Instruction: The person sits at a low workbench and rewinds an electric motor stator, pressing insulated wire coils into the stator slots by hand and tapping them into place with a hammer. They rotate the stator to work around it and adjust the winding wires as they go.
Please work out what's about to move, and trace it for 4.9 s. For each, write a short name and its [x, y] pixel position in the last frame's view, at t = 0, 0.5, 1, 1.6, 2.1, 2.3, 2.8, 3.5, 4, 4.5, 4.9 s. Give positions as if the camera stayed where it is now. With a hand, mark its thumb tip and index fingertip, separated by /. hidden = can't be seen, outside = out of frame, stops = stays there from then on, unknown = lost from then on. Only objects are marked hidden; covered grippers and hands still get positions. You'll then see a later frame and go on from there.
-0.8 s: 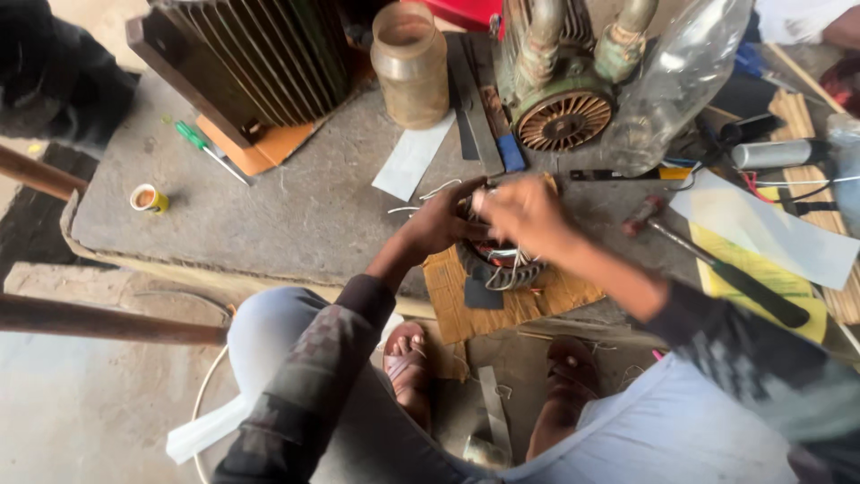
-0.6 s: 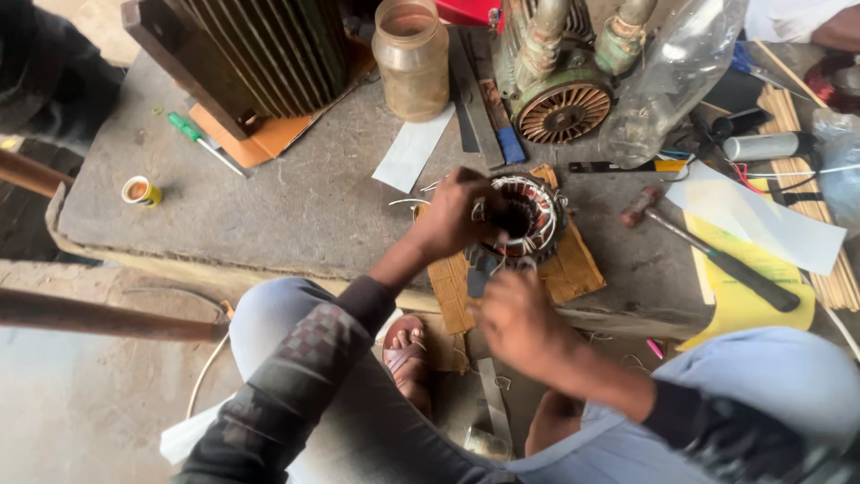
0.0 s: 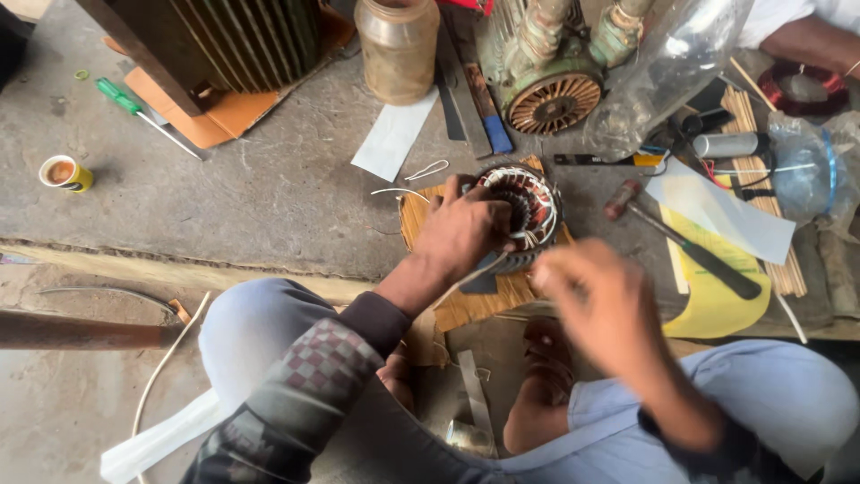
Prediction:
white binding string: [484, 270] [481, 271] [484, 273] [523, 208] [511, 286] [489, 283] [490, 280] [494, 276] [500, 278] [540, 252] [547, 217]
left hand: [510, 249]/[503, 230] [509, 246]/[500, 234] [512, 246]/[503, 236] [510, 249]/[502, 232] [509, 244]/[510, 240] [507, 241]/[510, 239] [506, 242]/[506, 237] [502, 240]/[503, 222] [508, 248]/[512, 230] [501, 266]/[511, 228] [502, 260]/[500, 225]
right hand: [543, 285]/[543, 277] [524, 244]/[539, 244] [534, 257]/[551, 249] [530, 155]/[536, 157] [529, 471]/[523, 441] [556, 352]/[558, 328] [559, 230]/[569, 222] [519, 219]/[527, 224] [527, 233]/[533, 236] [564, 279]/[542, 295] [567, 194]/[574, 222]

